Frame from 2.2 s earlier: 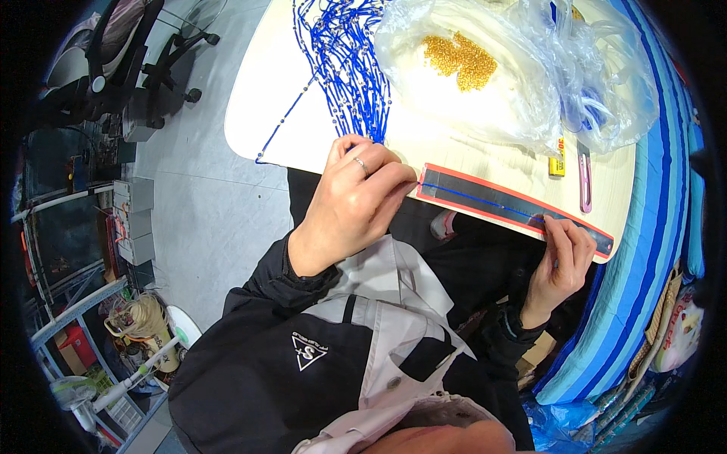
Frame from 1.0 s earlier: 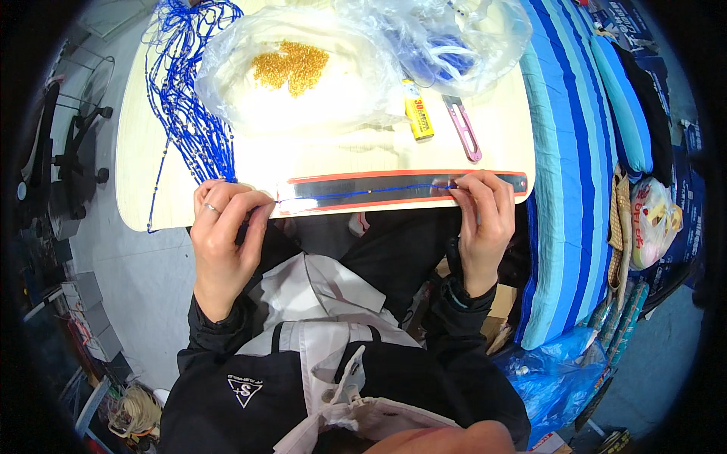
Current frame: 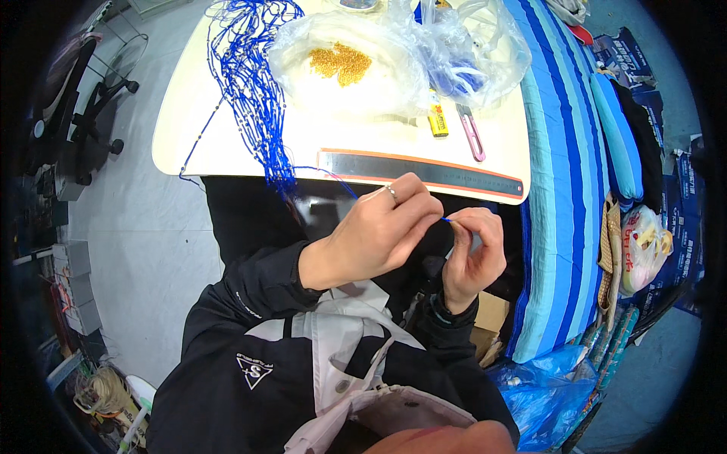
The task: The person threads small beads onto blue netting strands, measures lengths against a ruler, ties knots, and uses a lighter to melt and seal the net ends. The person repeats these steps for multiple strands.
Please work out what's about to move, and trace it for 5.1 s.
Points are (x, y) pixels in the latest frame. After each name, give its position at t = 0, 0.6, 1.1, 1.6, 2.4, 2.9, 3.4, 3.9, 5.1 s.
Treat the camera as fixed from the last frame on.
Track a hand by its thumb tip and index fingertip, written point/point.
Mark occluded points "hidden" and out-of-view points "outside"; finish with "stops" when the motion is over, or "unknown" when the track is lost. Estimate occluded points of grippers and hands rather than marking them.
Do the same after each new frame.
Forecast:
blue beaded cord: (346, 187) (334, 191) (324, 203) (314, 196) (327, 175) (326, 173) (320, 171) (319, 167) (301, 190)
left hand: (425, 218)/(434, 212) (413, 225)/(417, 222) (392, 236)/(412, 239) (405, 230)/(408, 219) (310, 174)/(308, 169) (306, 173)/(308, 167) (302, 173)/(304, 170) (297, 169)/(300, 155) (360, 220)/(359, 217)
right hand: (448, 217)/(462, 216) (437, 231)/(439, 228) (423, 236)/(430, 229) (448, 220)/(448, 222) (466, 188)/(469, 186) (466, 185)/(470, 185) (473, 187)/(476, 184) (464, 191)/(464, 188) (450, 163)/(468, 142)

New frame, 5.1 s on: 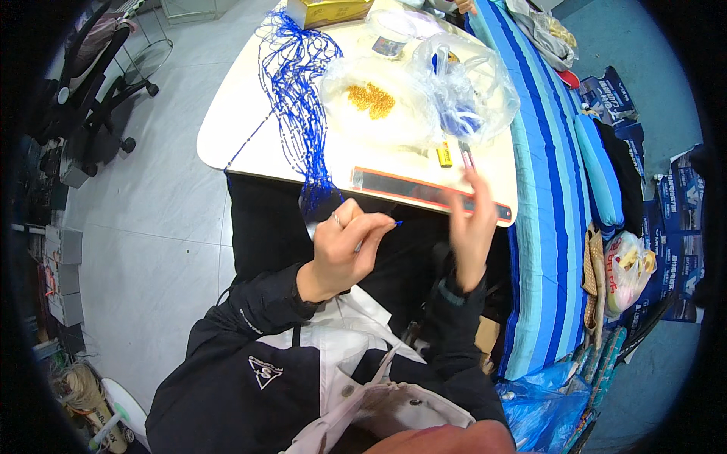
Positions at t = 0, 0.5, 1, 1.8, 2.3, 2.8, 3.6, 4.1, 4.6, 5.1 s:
blue beaded cord: (338, 195) (324, 198) (322, 205) (322, 205) (322, 202) (321, 204) (322, 208) stops
pink thread snips: (467, 157) (476, 176) (401, 237) (412, 230) (446, 194) (471, 167) stops
yellow lighter: (444, 153) (444, 153) (444, 153) (444, 153) (442, 154) (449, 214) (401, 239) (397, 237) (431, 244) (442, 242)
right hand: (453, 188)/(468, 171) (483, 183)/(485, 181) (398, 240)/(403, 225) (419, 226)/(418, 217) (437, 155)/(452, 143) (444, 216)/(439, 204) (419, 223)/(394, 252) (418, 224)/(395, 253) (403, 225)/(397, 221) (421, 219)/(404, 218)

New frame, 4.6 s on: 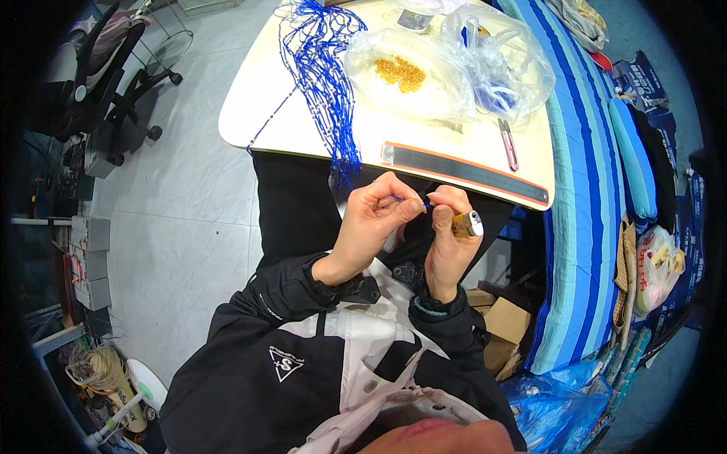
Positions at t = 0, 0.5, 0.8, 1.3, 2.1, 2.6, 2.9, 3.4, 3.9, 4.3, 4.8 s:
blue beaded cord: (349, 186) (349, 186) (352, 193) (351, 208) (272, 219) (261, 129) stops
blue beaded cord: hidden hidden hidden hidden hidden hidden hidden (352, 143) (363, 162) (362, 168) (396, 195)
yellow lighter: (466, 225) (477, 223) (475, 171) (480, 148) stops
left hand: (420, 205)/(414, 206) (421, 210)/(415, 211) (427, 232)/(425, 227) (409, 314)/(420, 307) (234, 157)/(243, 183) (242, 160)/(236, 157) (330, 152)/(331, 143) (329, 133)/(327, 131) (338, 151)/(340, 143) (414, 202)/(411, 196) (379, 191)/(377, 191)
right hand: (436, 204)/(430, 200) (455, 198)/(437, 196) (468, 170)/(473, 161) (383, 205)/(359, 223) (330, 266)/(330, 271) (351, 203)/(349, 198) (357, 180)/(358, 173) (374, 162)/(369, 173) (455, 198)/(437, 212) (455, 209)/(438, 220) (518, 224)/(494, 228)

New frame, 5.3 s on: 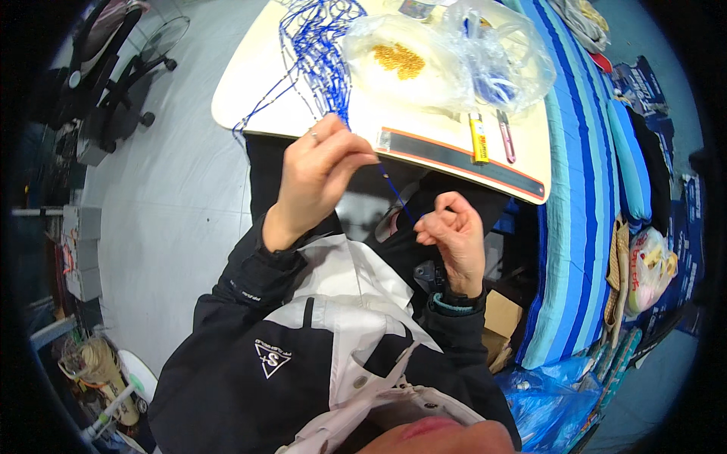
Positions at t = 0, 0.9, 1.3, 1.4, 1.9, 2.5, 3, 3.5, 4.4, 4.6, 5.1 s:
blue beaded cord: (381, 166) (340, 172) stops
left hand: (367, 157)/(367, 154) (384, 232)/(393, 221) (388, 237)/(389, 229) (389, 239)/(390, 231) (386, 229)/(386, 219) (396, 233)/(391, 227) (383, 217)/(384, 211) (385, 221)/(385, 214) (379, 214)/(387, 206) (378, 211)/(387, 206) (382, 216)/(390, 208)
right hand: (426, 217)/(434, 210) (402, 231)/(402, 224) (402, 236)/(405, 225) (402, 236)/(405, 225) (406, 238)/(406, 226) (403, 236)/(407, 224) (400, 222)/(409, 219) (398, 224)/(409, 223) stops

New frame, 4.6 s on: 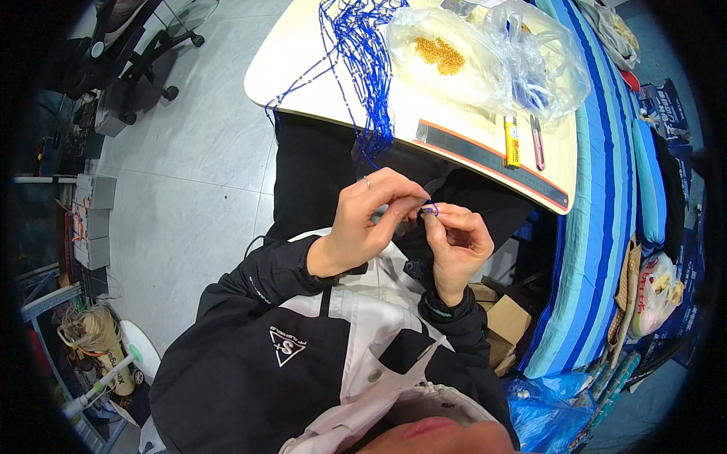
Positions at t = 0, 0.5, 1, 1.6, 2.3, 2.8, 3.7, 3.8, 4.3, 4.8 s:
blue beaded cord: (371, 161) (371, 163) (371, 163) (369, 166) (358, 153) (356, 167) (356, 162) (355, 159) (360, 165) (354, 154)
left hand: (409, 203)/(420, 199) (412, 209)/(422, 202) (408, 206)/(418, 199) (419, 210)/(433, 200) (414, 201)/(411, 196) (411, 210)/(418, 205) (406, 208)/(416, 202) (408, 206)/(414, 200) (421, 229)/(427, 219) (408, 216)/(408, 207)
right hand: (422, 218)/(437, 218) (423, 218)/(435, 219) (433, 215)/(441, 209) (432, 224)/(436, 211) (431, 217)/(429, 208) (437, 217)/(431, 208) (443, 210)/(434, 201) (457, 210)/(447, 201) (421, 231)/(427, 210) (444, 215)/(437, 214)

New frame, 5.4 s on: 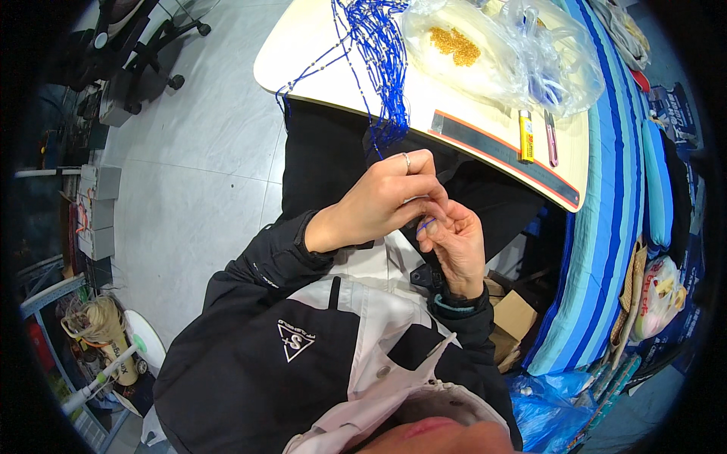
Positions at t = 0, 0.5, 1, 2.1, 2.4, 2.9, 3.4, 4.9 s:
blue beaded cord: (377, 150) (379, 157) (378, 152) (379, 152) (379, 151) (369, 140) (368, 124) (368, 115)
left hand: (434, 208)/(438, 200) (422, 223)/(424, 217) (421, 212)/(420, 206) (424, 204)/(421, 202) (424, 201)/(423, 197) (425, 199)/(423, 194) (408, 172)/(406, 171) (428, 167)/(425, 165)
right hand: (428, 223)/(425, 213) (434, 226)/(439, 221) (438, 215)/(443, 212) (437, 210)/(448, 208) (438, 209)/(448, 205) (434, 223)/(426, 205) (444, 222)/(438, 222) (442, 204)/(433, 196)

